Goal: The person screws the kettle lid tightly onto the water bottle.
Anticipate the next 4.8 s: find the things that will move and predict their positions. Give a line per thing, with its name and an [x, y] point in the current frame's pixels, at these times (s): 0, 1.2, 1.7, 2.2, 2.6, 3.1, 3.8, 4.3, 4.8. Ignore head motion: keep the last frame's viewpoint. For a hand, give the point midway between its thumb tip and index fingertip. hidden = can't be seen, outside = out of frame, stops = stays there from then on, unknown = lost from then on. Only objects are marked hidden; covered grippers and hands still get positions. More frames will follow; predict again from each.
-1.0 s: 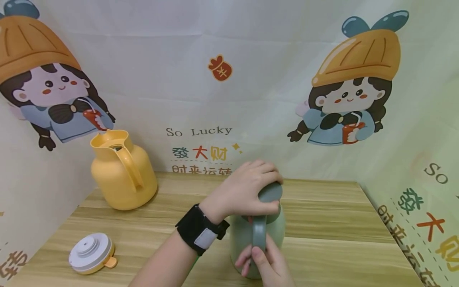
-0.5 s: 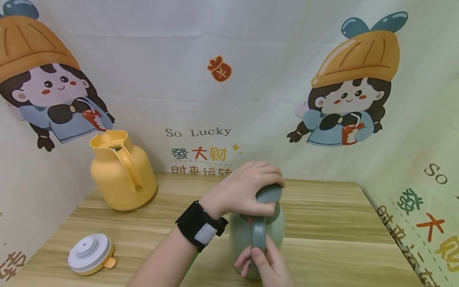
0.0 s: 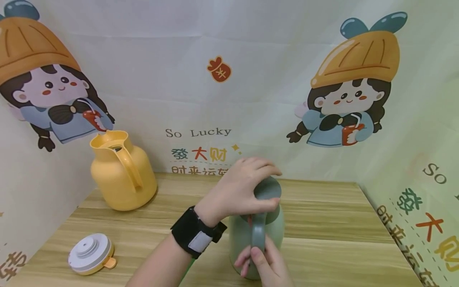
right hand: [244, 226] [242, 235] [244, 229] [245, 226] [246, 226] [245, 226] [243, 236] [244, 230] [246, 226]

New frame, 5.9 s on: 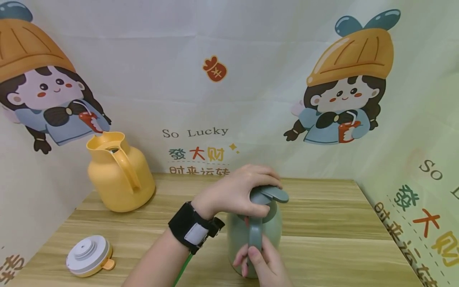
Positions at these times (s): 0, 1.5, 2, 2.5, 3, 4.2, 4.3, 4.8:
left hand: [268, 192] [267, 191] [266, 191] [264, 193] [264, 193] [225, 203] stops
right hand: [242, 226] [243, 241] [241, 232] [241, 239] [241, 237] [240, 235] [240, 238] [249, 237]

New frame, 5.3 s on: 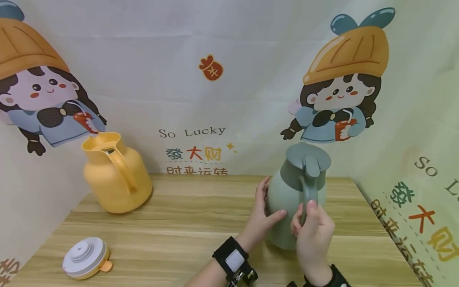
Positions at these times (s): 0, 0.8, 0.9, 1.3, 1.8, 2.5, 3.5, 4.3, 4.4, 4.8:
green kettle: [295, 200] [308, 174] stops
gray-green kettle lid: [308, 157] [322, 132] [322, 132] [322, 135] stops
left hand: [267, 188] [285, 178] [286, 177] [289, 178] [289, 178] [289, 178] [271, 190] [199, 175] [187, 172] [130, 165]
right hand: [293, 205] [313, 169] [314, 168] [315, 169] [316, 168] [316, 170] [315, 171] [314, 174] [314, 175] [315, 180]

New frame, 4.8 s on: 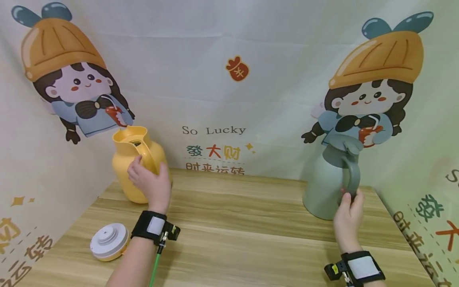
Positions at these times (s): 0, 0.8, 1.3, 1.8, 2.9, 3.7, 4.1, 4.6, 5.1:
yellow kettle: [141, 166] [141, 166] [142, 167] [148, 168] [196, 171] [217, 183] [227, 188] [239, 196] [252, 205]
left hand: [155, 158] [151, 153] [148, 155] [145, 156] [178, 163] [196, 177] [205, 183] [220, 196] [238, 211]
right hand: [335, 185] [335, 187] [335, 187] [334, 186] [337, 185] [281, 181] [257, 190] [251, 200] [263, 208]

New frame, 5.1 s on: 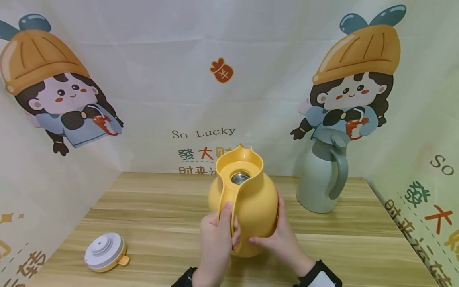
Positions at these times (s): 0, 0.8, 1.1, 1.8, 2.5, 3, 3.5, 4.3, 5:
yellow kettle: [243, 204] [264, 220] [267, 220] stops
left hand: [229, 211] [258, 228] [262, 231] [267, 234] [270, 234] [274, 248] [229, 235] [143, 201] [130, 218]
right hand: [255, 207] [276, 220] [278, 222] [280, 223] [279, 225] [286, 226] [279, 226] [257, 222] [258, 220]

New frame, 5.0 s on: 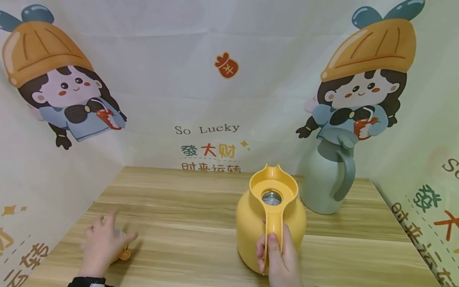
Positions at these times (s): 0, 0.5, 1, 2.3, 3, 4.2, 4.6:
yellow and white kettle lid: [108, 246] [110, 244] [112, 244] [167, 203] [199, 190] [218, 173] [227, 164]
left hand: [132, 214] [125, 225] [126, 226] [172, 185] [200, 172] [207, 162] [218, 155]

